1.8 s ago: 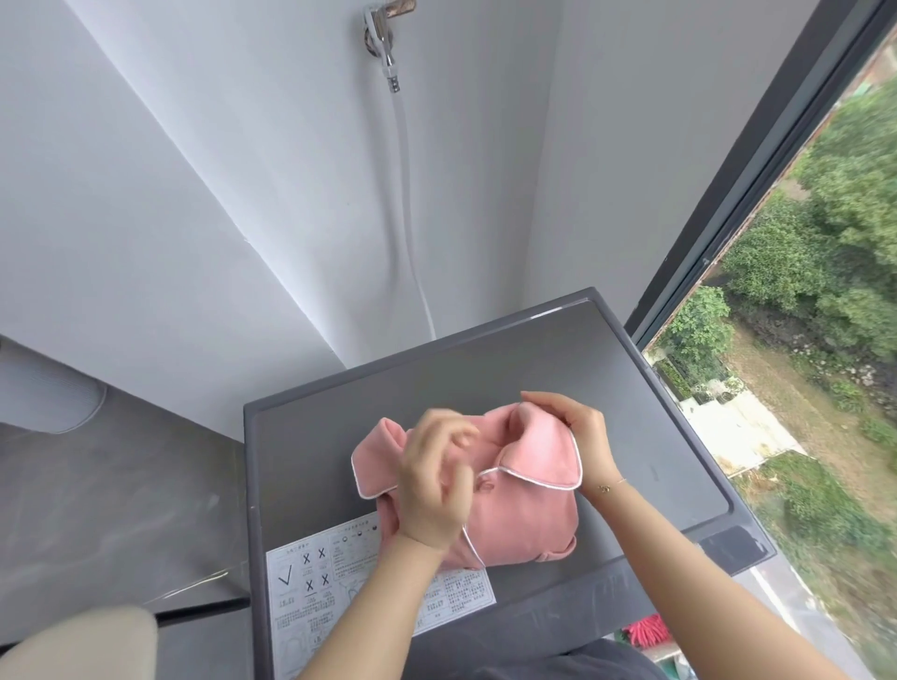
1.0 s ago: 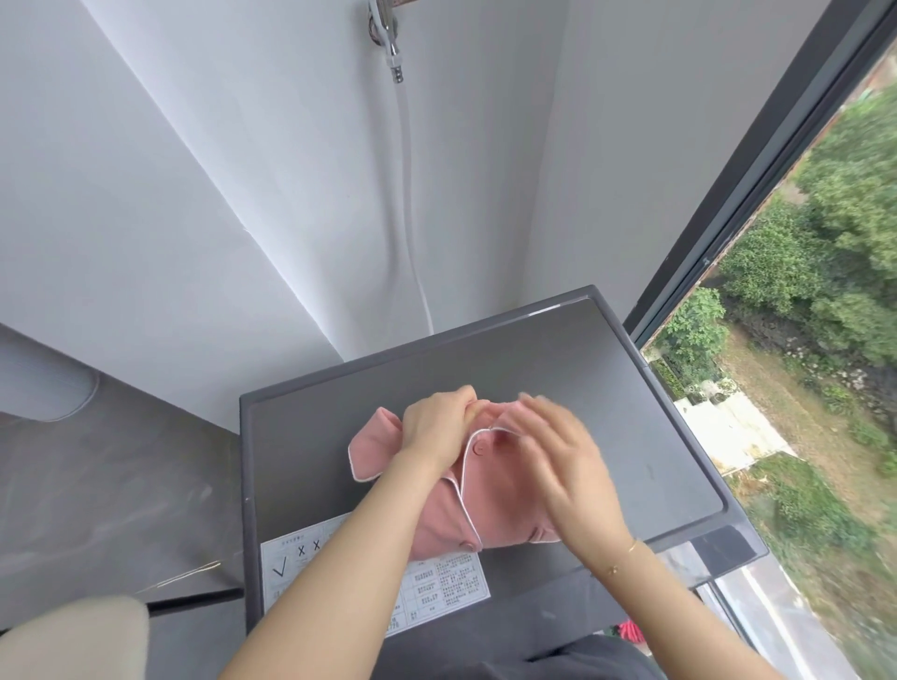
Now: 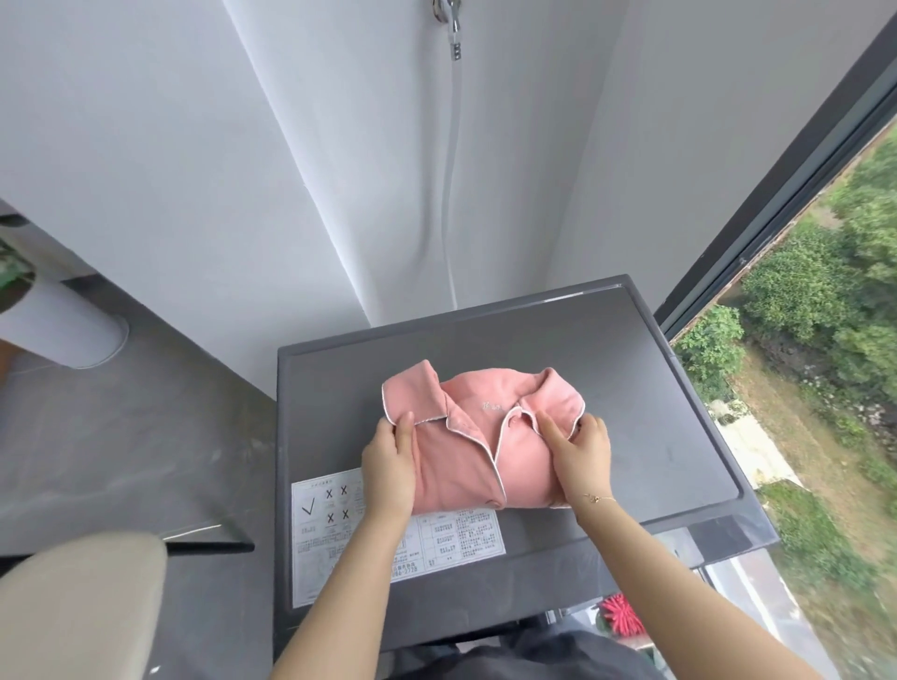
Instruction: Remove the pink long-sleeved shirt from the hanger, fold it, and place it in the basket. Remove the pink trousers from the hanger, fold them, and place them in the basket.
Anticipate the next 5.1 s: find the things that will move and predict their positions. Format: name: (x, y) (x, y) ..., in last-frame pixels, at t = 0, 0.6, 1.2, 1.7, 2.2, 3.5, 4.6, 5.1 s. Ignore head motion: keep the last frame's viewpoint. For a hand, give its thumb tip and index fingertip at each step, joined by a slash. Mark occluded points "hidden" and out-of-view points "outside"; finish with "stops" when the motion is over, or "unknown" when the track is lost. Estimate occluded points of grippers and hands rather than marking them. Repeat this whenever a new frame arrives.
pink long-sleeved shirt with white piping: (482, 442) (491, 452) (563, 624) outside outside outside outside outside
left hand: (402, 415)/(406, 445) (469, 414)/(452, 429) (556, 549)/(552, 537) outside outside outside unknown
right hand: (537, 414)/(558, 437) (537, 426)/(556, 437) (643, 653)/(663, 641) outside outside outside unknown

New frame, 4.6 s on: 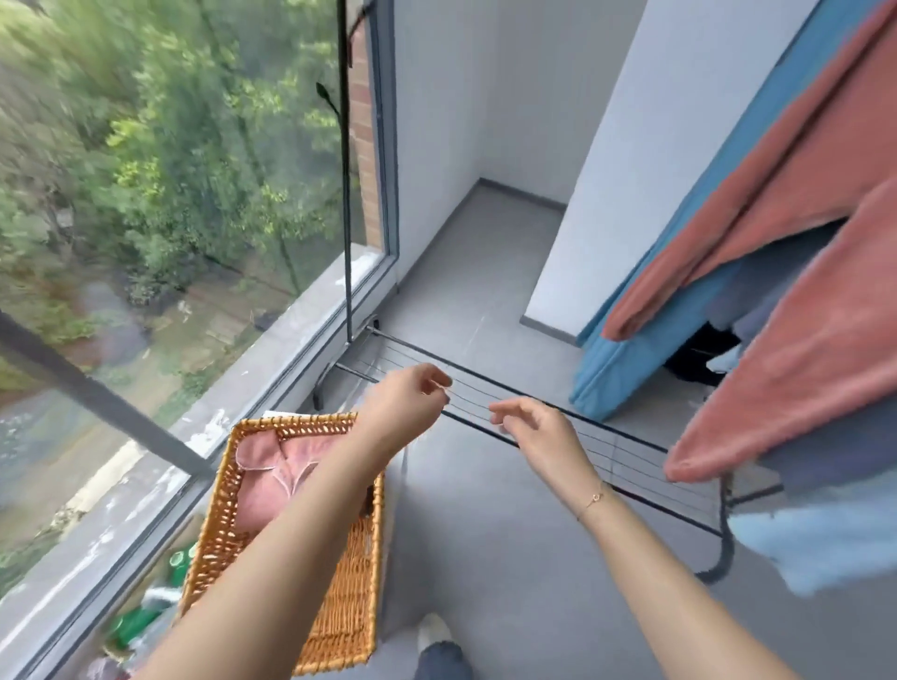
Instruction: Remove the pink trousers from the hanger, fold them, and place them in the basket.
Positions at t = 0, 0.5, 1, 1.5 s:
pink velour trousers: (834, 210) (834, 210) (834, 210) outside
left hand: (437, 393)/(453, 386) (729, 300)/(755, 300) outside outside
right hand: (508, 422)/(487, 414) (882, 340)/(868, 327) outside outside

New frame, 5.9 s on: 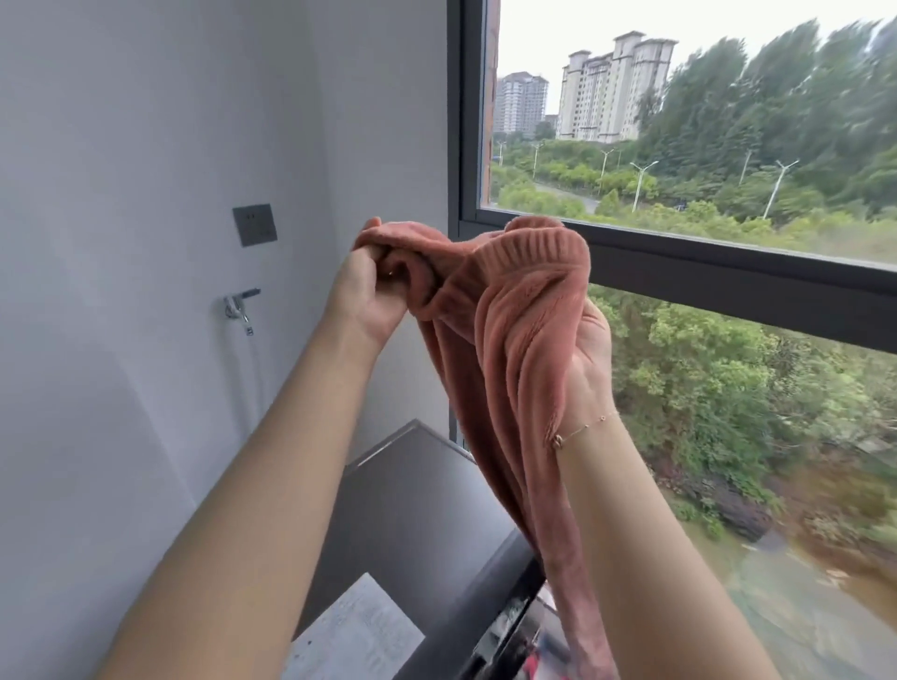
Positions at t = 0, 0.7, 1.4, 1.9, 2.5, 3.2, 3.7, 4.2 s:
pink velour trousers: (512, 372) (356, 615) (331, 639) (345, 646) (376, 593) (375, 578) (346, 559) (341, 582)
left hand: (383, 226)/(395, 226) (192, 577)/(193, 556) outside/(190, 632) (316, 594)/(325, 563) (324, 541)/(330, 534) (306, 524)/(313, 510) (279, 560)/(212, 550) (305, 561)/(274, 543)

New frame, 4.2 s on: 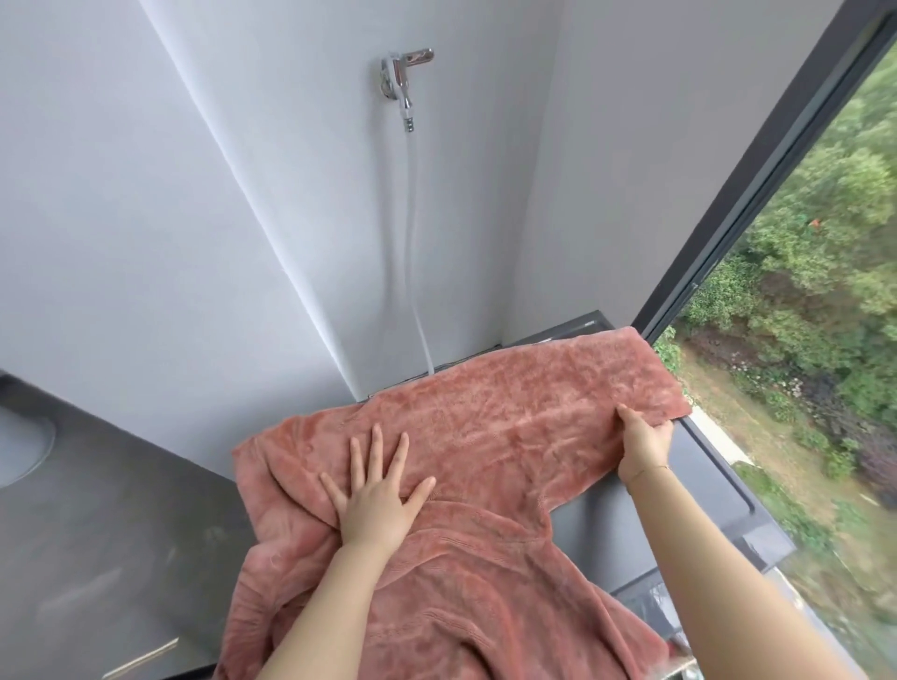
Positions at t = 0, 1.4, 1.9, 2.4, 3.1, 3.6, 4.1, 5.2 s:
pink velour trousers: (469, 505) (440, 561) (428, 585) (433, 650) outside (460, 604) (499, 459) (474, 453)
left hand: (435, 476)/(404, 431) (451, 628)/(465, 570) outside/(425, 655) outside outside (285, 596)/(325, 572) (328, 435)/(323, 395) (280, 579)/(257, 555)
right hand: (617, 407)/(639, 410) outside outside outside outside (689, 612)/(693, 623) (599, 349)/(587, 362) (458, 526)/(502, 494)

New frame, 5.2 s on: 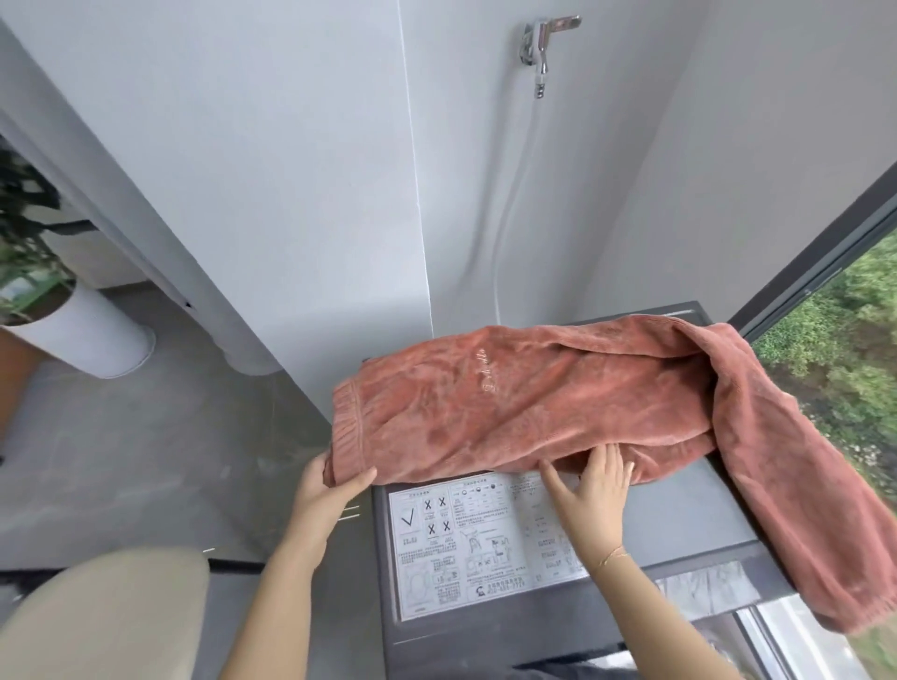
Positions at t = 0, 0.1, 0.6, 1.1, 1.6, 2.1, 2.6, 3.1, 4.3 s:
pink velour trousers: (568, 400) (567, 403) (568, 422) (563, 452) (558, 459) (593, 452) (609, 444) (597, 435) (603, 436)
left hand: (377, 471)/(359, 448) (365, 457)/(357, 433) (353, 432)/(349, 429) (345, 509)/(339, 486) (337, 499)/(324, 491) (575, 450)/(586, 437) (622, 481)/(662, 448) (629, 416)/(642, 396) (696, 434)/(679, 391)
right hand: (536, 466)/(579, 449) (527, 450)/(557, 454) (572, 446)/(580, 449) (586, 480)/(605, 509) (596, 491)/(598, 524) (727, 508)/(695, 502) outside (791, 355)/(778, 346) (789, 384)/(766, 390)

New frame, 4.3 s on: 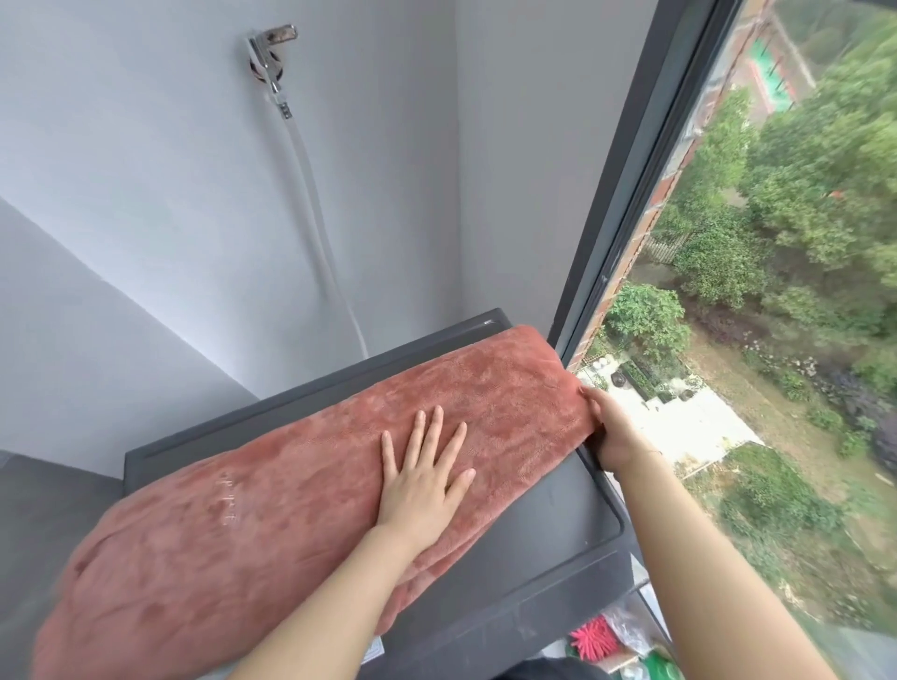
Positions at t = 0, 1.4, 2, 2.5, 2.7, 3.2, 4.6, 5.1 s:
pink velour trousers: (364, 498) (297, 534) (267, 548) (287, 538) (282, 540) (307, 526) (355, 495) (348, 507)
left hand: (471, 469)/(461, 420) (265, 482)/(289, 462) (215, 466)/(273, 473) (292, 472)/(279, 460) (255, 410)/(286, 394) (305, 477)/(267, 467) (371, 462)/(317, 426) (356, 429)/(331, 395)
right hand: (578, 385)/(562, 394) (426, 437)/(429, 438) (338, 564)/(306, 580) (494, 490)/(546, 459) (510, 455)/(523, 466) (543, 449)/(535, 423) (509, 400)/(520, 372) (474, 585)/(441, 528)

